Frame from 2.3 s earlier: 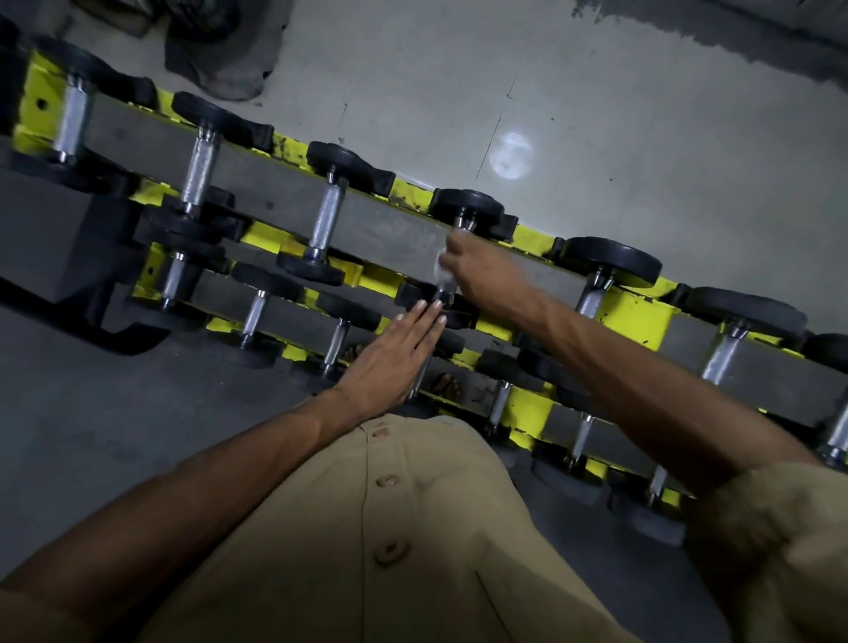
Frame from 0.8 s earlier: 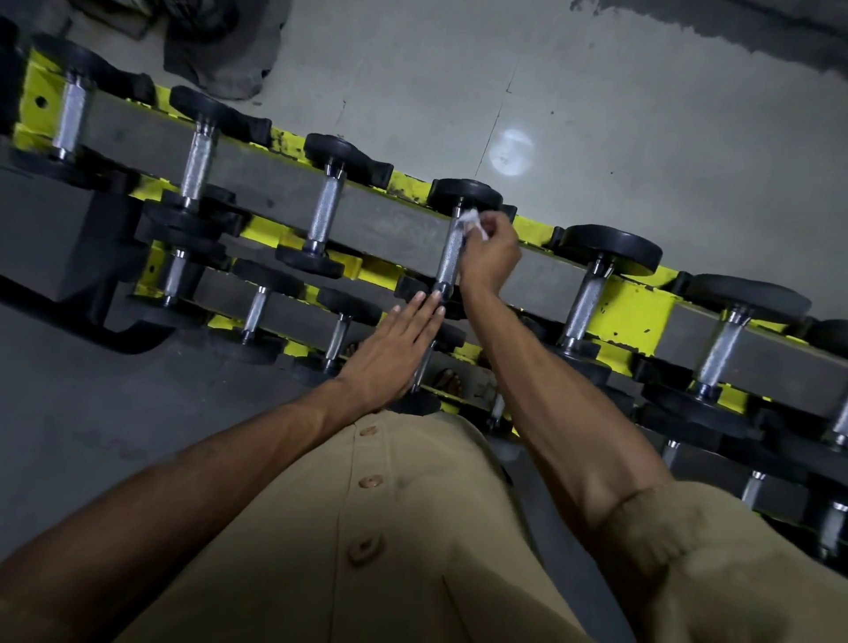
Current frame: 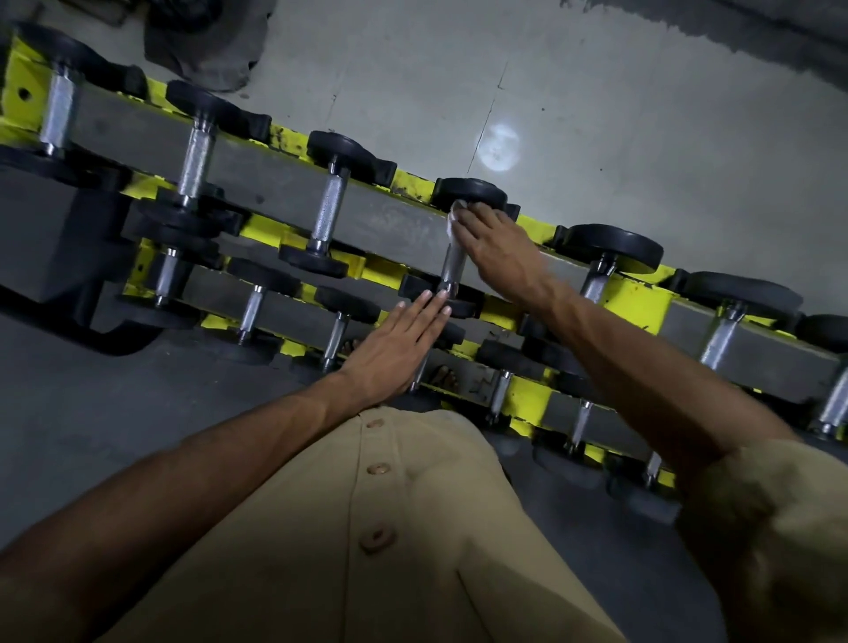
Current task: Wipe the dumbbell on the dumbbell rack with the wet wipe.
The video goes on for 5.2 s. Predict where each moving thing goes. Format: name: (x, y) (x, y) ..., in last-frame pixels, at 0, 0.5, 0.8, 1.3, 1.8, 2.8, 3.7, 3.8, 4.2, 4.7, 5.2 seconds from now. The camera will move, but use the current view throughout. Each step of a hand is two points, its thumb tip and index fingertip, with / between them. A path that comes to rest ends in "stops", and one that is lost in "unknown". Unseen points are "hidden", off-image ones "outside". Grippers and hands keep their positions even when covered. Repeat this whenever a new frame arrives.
white wet wipe: (452, 223) (442, 277) (455, 282) (472, 245) (476, 231) (479, 216) (461, 239) (461, 250) (460, 290) (459, 282) (429, 284)
right hand: (487, 246)/(463, 215) (455, 300)/(448, 286) (471, 287)/(465, 281) (467, 244)/(458, 249) (473, 231)/(462, 230) (481, 223)/(469, 232) (463, 272)/(447, 258) (453, 296)/(443, 286) (469, 291)/(466, 293) (462, 292)/(465, 292) (438, 279)/(440, 279)

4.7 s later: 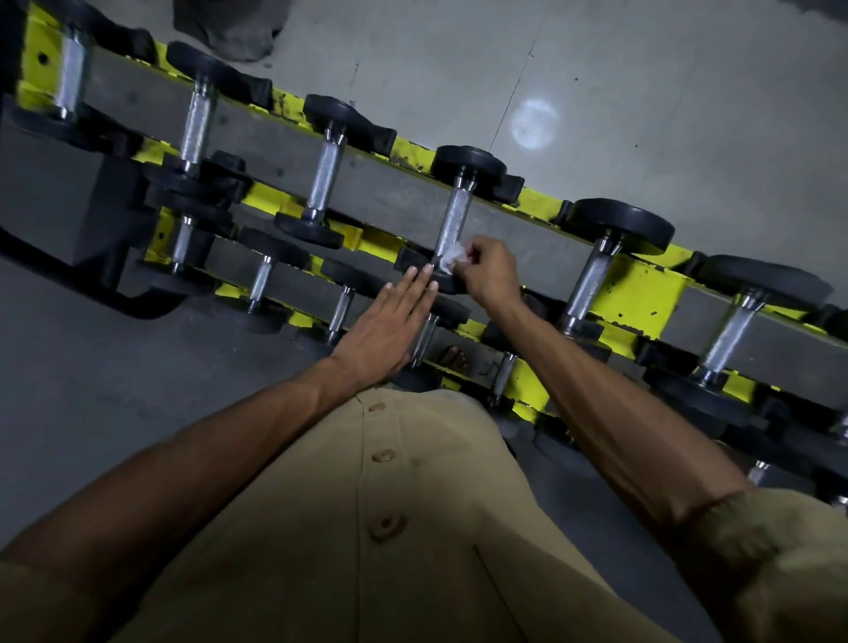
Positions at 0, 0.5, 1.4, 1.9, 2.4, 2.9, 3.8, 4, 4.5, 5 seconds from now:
white wet wipe: (453, 257) (422, 257) (473, 196) (451, 251) hidden hidden (460, 259) (457, 265) (464, 258) (584, 305)
left hand: (410, 345)/(426, 278) (399, 340)/(424, 277) (389, 332)/(421, 276) (404, 342)/(424, 277) (427, 354)/(429, 280) (418, 355)/(424, 281) (424, 361)/(421, 282) (426, 363)/(423, 283) (433, 355)/(436, 286) (509, 401)/(548, 343)
right hand: (456, 267)/(459, 268) (431, 253)/(434, 253) (476, 201)/(471, 200) (454, 252)/(451, 252) (456, 261)/(441, 252) (440, 268)/(441, 266) (456, 271)/(457, 259) (454, 269)/(460, 265) (464, 262)/(465, 257) (587, 309)/(581, 300)

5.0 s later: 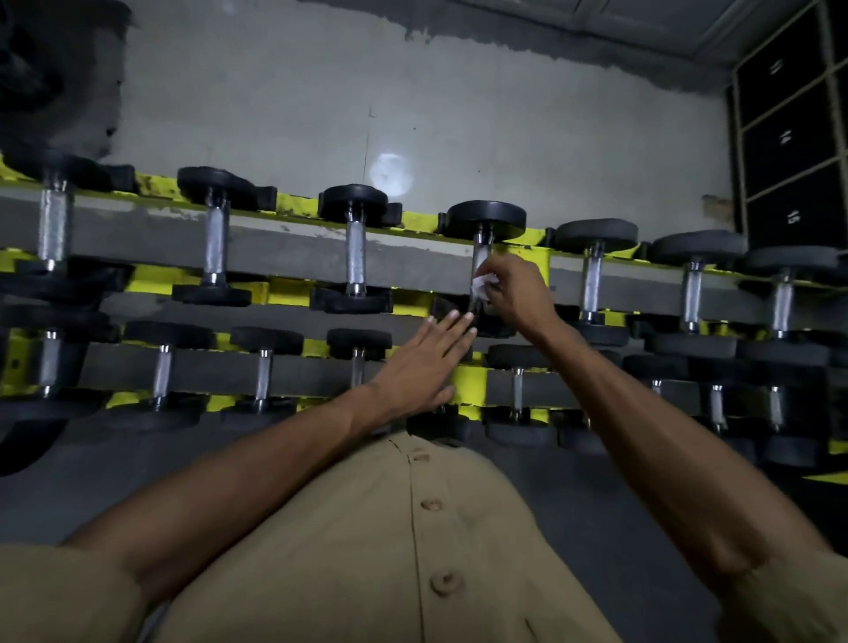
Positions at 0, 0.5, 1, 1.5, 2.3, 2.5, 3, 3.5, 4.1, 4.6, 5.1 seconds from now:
white wet wipe: (482, 285) (468, 278) (477, 258) hidden hidden hidden (491, 295) (489, 295) (488, 304) hidden hidden
left hand: (453, 388)/(466, 326) (468, 385)/(479, 325) (492, 383)/(484, 323) (486, 375)/(486, 318) (482, 382)/(487, 319) (482, 381)/(486, 319) (482, 381)/(486, 320) (481, 384)/(484, 320) (479, 383)/(484, 320) (485, 384)/(485, 320) (480, 390)/(485, 326)
right hand: (486, 288)/(479, 282) (473, 296)/(471, 294) (486, 276)/(477, 275) (492, 300)/(476, 293) (487, 282)/(482, 274) (484, 287)/(477, 279) (494, 303)/(489, 303) (492, 313)/(487, 303) (492, 310)/(491, 305) (467, 290)/(465, 290) (474, 301)/(464, 307)

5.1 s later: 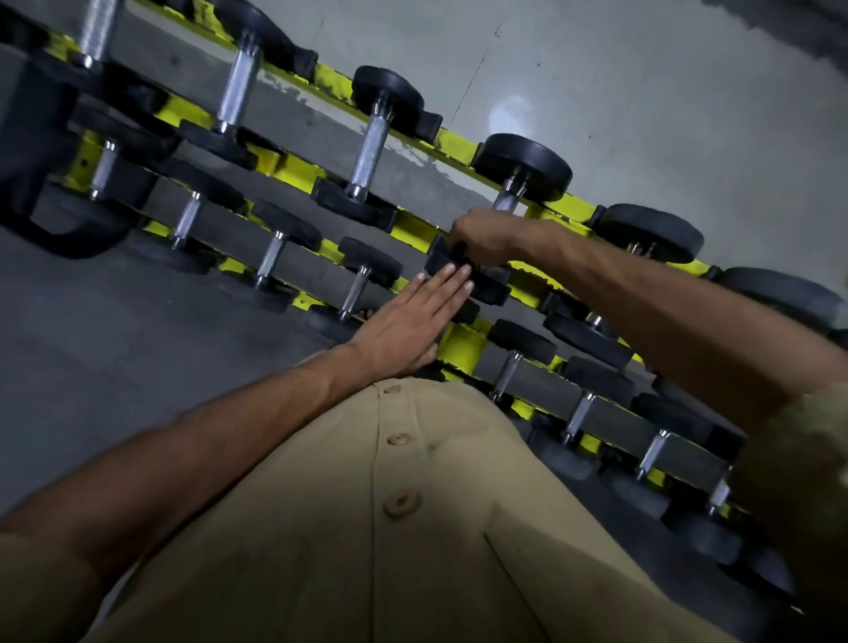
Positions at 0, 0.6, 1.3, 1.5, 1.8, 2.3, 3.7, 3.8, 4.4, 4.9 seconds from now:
white wet wipe: hidden hidden (494, 250) (508, 224) (484, 234) (505, 197) (517, 200) (523, 194) (513, 207) hidden
left hand: (432, 342)/(462, 278) (442, 344)/(463, 276) (446, 343)/(472, 279) (452, 342)/(481, 276) (450, 338)/(482, 276) (448, 334)/(482, 276) stops
right hand: (469, 250)/(459, 253) (502, 230)/(486, 217) (498, 255)/(498, 251) (501, 238)/(500, 225) (499, 242)/(494, 227) (505, 203)/(505, 198) (513, 204)/(516, 202) (518, 198)/(520, 196) (511, 209)/(517, 207) (486, 239)/(482, 235)

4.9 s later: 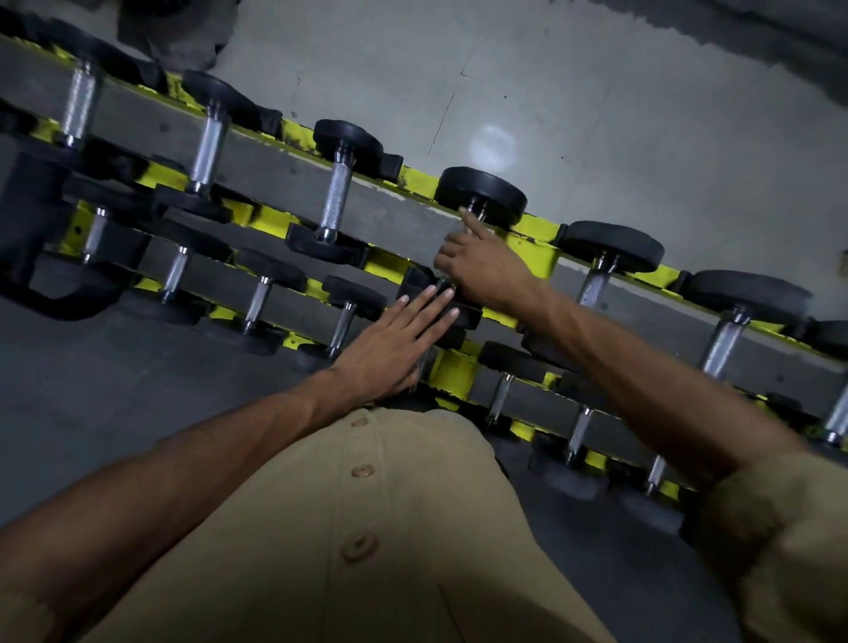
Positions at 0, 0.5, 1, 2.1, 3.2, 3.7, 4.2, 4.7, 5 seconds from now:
white wet wipe: hidden hidden hidden (445, 255) (460, 268) (433, 277) (441, 278) (449, 278) (465, 276)
left hand: (419, 362)/(449, 303) (418, 367)/(447, 303) (418, 369)/(441, 308) (414, 367)/(440, 309) (411, 368)/(439, 309) (408, 368)/(438, 309) (394, 367)/(430, 314) (382, 362)/(423, 313) (378, 360)/(421, 312)
right hand: (452, 266)/(450, 263) (431, 271)/(437, 269) (467, 252)/(463, 250) (449, 270)/(446, 261) (469, 276)/(462, 270) (453, 288)/(434, 280) (428, 281)/(427, 279) (452, 284)/(456, 281) (465, 295)/(455, 281)

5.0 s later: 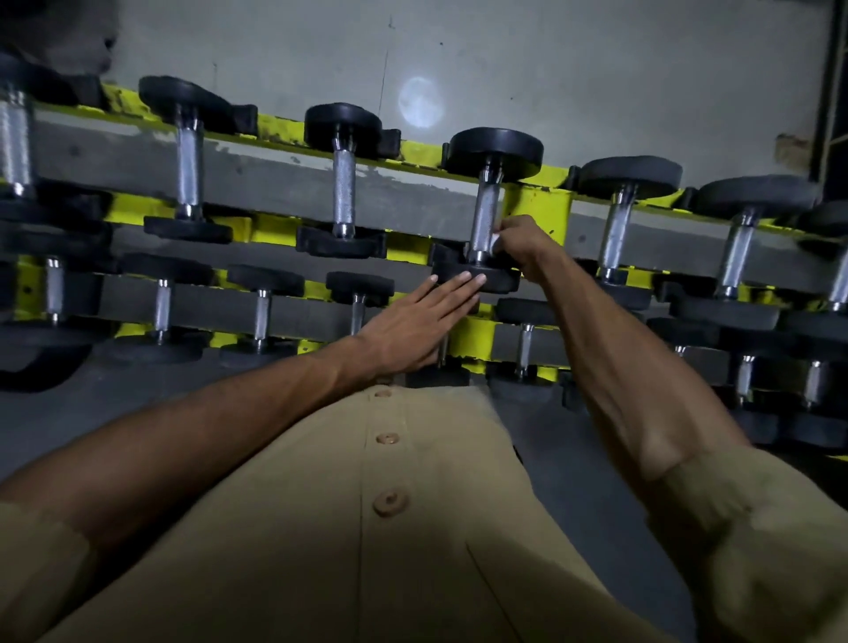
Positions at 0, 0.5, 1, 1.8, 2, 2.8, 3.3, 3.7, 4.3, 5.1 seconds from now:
white wet wipe: (494, 241) (491, 255) hidden hidden hidden (592, 235) (603, 274) (608, 268) (614, 269) hidden
left hand: (436, 345)/(472, 288) (439, 346)/(475, 288) (452, 346)/(481, 286) (501, 338)/(493, 276) (493, 341)/(493, 277) (550, 354)/(573, 287) (600, 359)/(623, 297) (632, 356)/(623, 300) (616, 366)/(620, 301) (605, 363)/(620, 300)
right hand: (498, 260)/(485, 248) (492, 266)/(500, 256) (487, 214)/(479, 205) (470, 232)/(470, 221) (472, 243)/(477, 242) (594, 236)/(588, 232) (627, 274)/(600, 265) (625, 282)/(609, 278) (616, 278)/(610, 267) (609, 271)/(605, 270)

